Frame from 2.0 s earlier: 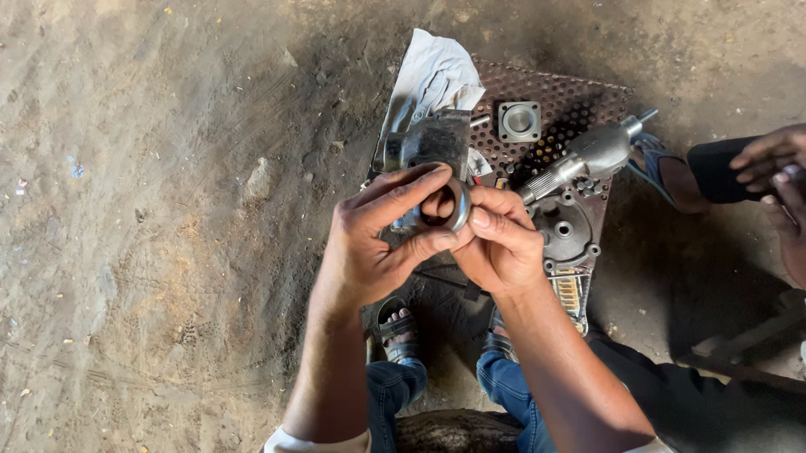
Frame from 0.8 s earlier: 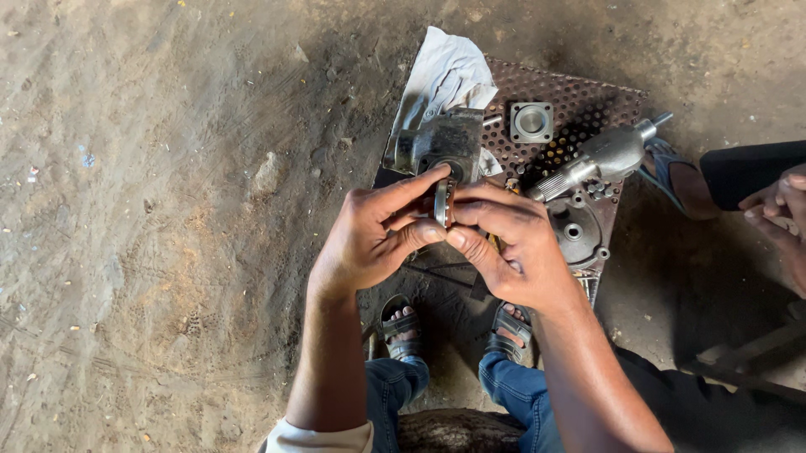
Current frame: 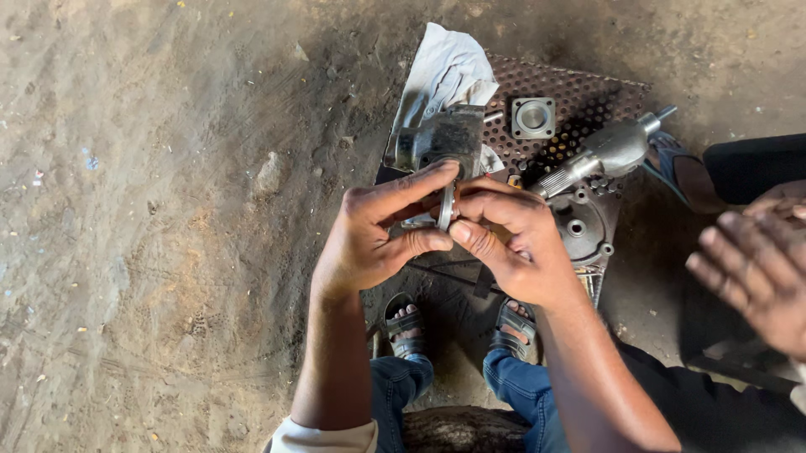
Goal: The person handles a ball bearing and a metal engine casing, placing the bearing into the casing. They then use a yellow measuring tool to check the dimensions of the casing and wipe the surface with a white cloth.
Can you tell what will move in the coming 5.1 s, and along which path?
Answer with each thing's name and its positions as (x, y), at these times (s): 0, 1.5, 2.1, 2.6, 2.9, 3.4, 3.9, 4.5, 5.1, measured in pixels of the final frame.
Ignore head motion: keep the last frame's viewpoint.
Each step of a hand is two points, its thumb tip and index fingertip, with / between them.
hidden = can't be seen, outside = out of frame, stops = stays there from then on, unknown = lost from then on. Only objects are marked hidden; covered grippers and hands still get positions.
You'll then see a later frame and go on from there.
ball bearing with steel outer race: (447, 205) (476, 194) (475, 196) (497, 197) (588, 157) (566, 154) (545, 113) (535, 118) (535, 118)
dark metal gearbox casing: (441, 146) (441, 146) (441, 146) (441, 146) (441, 146) (441, 146) (441, 146) (441, 146) (432, 171)
left hand: (452, 246)/(447, 169) (442, 185)/(479, 150) (469, 216)/(479, 152) (482, 221)/(479, 150) (433, 192)/(426, 146) (400, 197)/(389, 154) (390, 197)/(381, 152) (424, 199)/(405, 154) (458, 205)/(424, 157)
right hand: (455, 231)/(451, 221) (527, 174)/(531, 156) (504, 195)/(500, 175) (512, 189)/(512, 187) (605, 156)/(612, 155) (575, 152)/(583, 159) (554, 108)/(563, 97) (548, 118)/(550, 111) (480, 226)/(473, 207)

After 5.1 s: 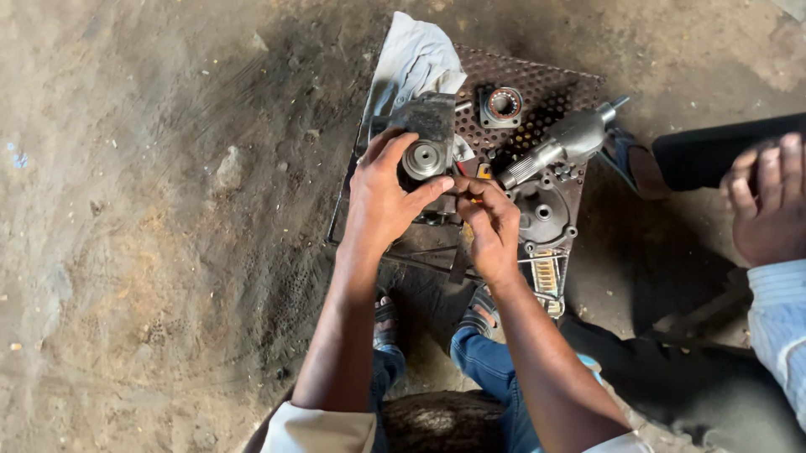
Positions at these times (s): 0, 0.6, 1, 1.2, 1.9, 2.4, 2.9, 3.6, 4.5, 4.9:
steel worm gear shaft: (424, 159) (425, 162) (404, 149) (388, 156) (404, 165) (449, 192) (520, 163) (500, 164) (491, 161) (488, 154)
left hand: (446, 182)/(412, 135) (452, 178)/(418, 140) (411, 157)/(372, 123) (334, 143)/(325, 125) (320, 129)/(352, 128) (421, 154)/(428, 143) (456, 168)/(433, 131) (458, 203)/(411, 116) (464, 209)/(395, 136) (464, 212)/(394, 151)
right hand: (466, 204)/(458, 186) (454, 210)/(460, 183) (456, 206)/(461, 178) (455, 208)/(460, 180) (472, 205)/(468, 175) (486, 226)/(457, 178) (504, 192)/(496, 173) (485, 181)/(491, 181) (475, 175)/(494, 175) (473, 169)/(493, 161)

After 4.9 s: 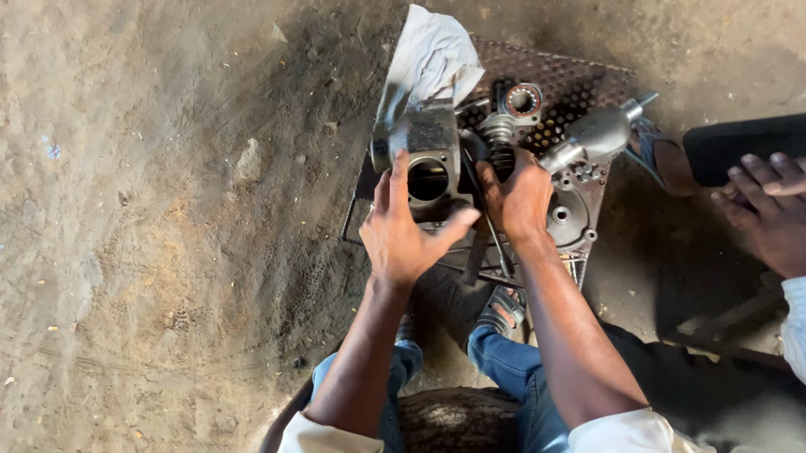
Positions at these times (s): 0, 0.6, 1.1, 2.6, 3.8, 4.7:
steel worm gear shaft: (500, 148) (457, 141) (480, 138) stops
dark metal gearbox casing: (422, 157) (426, 165) (425, 166) (430, 169) stops
left hand: (470, 216)/(394, 151) (426, 193)/(385, 161) (414, 189)/(385, 158) (402, 178)/(395, 156) stops
right hand: (484, 166)/(505, 156) (474, 169)/(505, 143) (469, 174)/(502, 145) (460, 233)/(456, 204) (455, 236)/(440, 205) (461, 225)/(443, 179)

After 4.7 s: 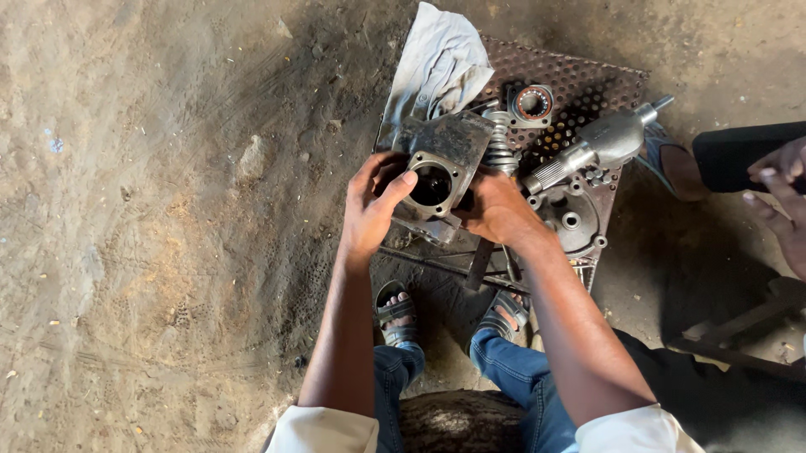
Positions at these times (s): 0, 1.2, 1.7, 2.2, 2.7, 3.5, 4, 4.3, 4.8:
dark metal gearbox casing: (437, 170) (448, 139) stops
thin ball bearing cage ring: hidden (476, 166) (454, 166) (469, 160) (468, 164) (470, 164) (472, 165) (473, 168) (472, 171)
left hand: (410, 177)/(405, 157) (459, 191)/(454, 175) (432, 175)/(436, 153) (446, 174)/(448, 152) (451, 184)/(442, 149) (452, 182)/(446, 151) (458, 188)/(451, 156) (459, 192)/(454, 159) (465, 194)/(456, 156)
right hand: (466, 224)/(450, 178) (501, 168)/(489, 171) (478, 180)/(465, 178) (496, 163)/(491, 138) (492, 164)/(491, 138) (493, 164)/(497, 150) (496, 164)/(496, 143) (493, 169)/(495, 144) (490, 172)/(497, 149)

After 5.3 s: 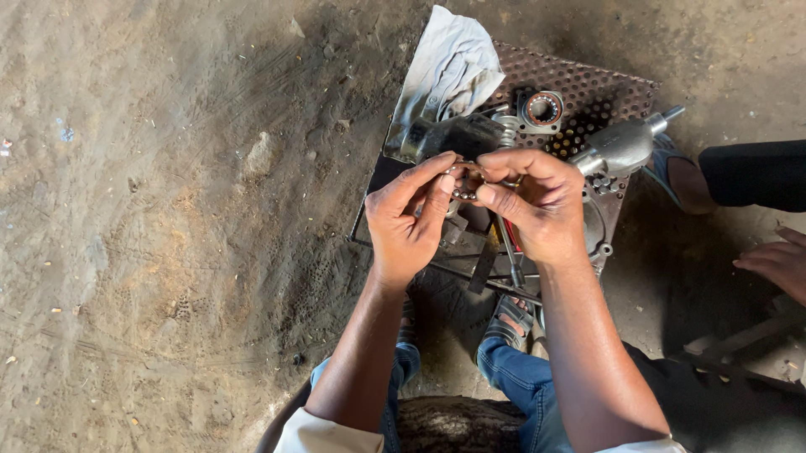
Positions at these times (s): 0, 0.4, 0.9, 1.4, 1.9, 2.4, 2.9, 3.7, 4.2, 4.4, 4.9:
thin ball bearing cage ring: (465, 181) (457, 185) (465, 175) (455, 179) (464, 174) (480, 172) (469, 180) (461, 190) (465, 186) stops
left hand: (451, 180)/(448, 156) (445, 175)/(443, 159) (448, 183)/(441, 153) (446, 173)/(442, 167) (433, 170)/(442, 161) (471, 199)/(459, 155) (459, 185)/(456, 149) (462, 185)/(460, 159) (458, 181)/(446, 161) stops
right hand: (481, 194)/(489, 163) (479, 204)/(475, 168) (493, 188)/(489, 150) (477, 202)/(479, 165) (490, 184)/(488, 153) (500, 172)/(499, 151) (486, 184)/(491, 163) (479, 187)/(483, 170) (481, 186)/(490, 167) stops

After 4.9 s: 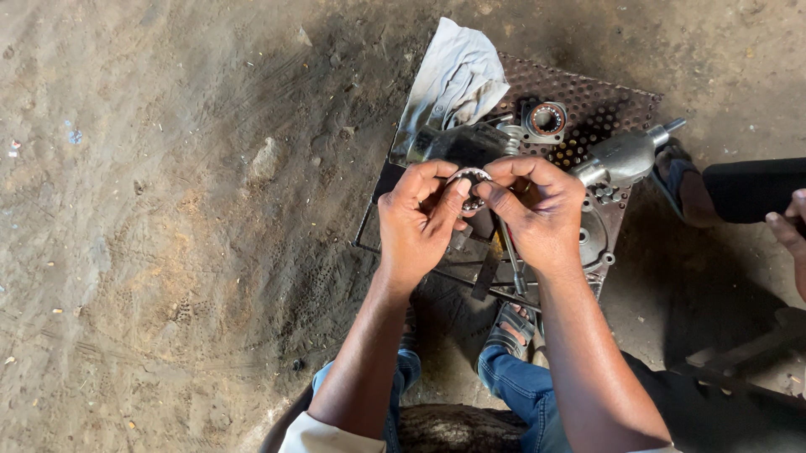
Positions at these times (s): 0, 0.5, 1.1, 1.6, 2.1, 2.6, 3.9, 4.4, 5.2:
dark metal gearbox casing: (461, 148) (461, 148) (457, 165) (460, 169) (450, 175) (445, 171) (449, 161) stops
thin ball bearing cage ring: (470, 190) (458, 185) (570, 161) (587, 169) (563, 180) (543, 177) (501, 183) (506, 194) (501, 195)
left hand: (464, 183)/(456, 168) (449, 179)/(442, 165) (491, 223)/(443, 134) (455, 215)/(434, 124) (429, 206)/(425, 111) (435, 199)/(386, 133) (475, 196)/(475, 165) (490, 209)/(488, 167) (484, 200)/(480, 176)
right hand: (485, 188)/(493, 173) (477, 203)/(480, 175) (586, 144)/(578, 132) (602, 152)/(596, 143) (569, 165)/(562, 156) (554, 165)/(556, 155) (524, 182)/(526, 164) (531, 190)/(529, 165) (522, 189)/(522, 167)

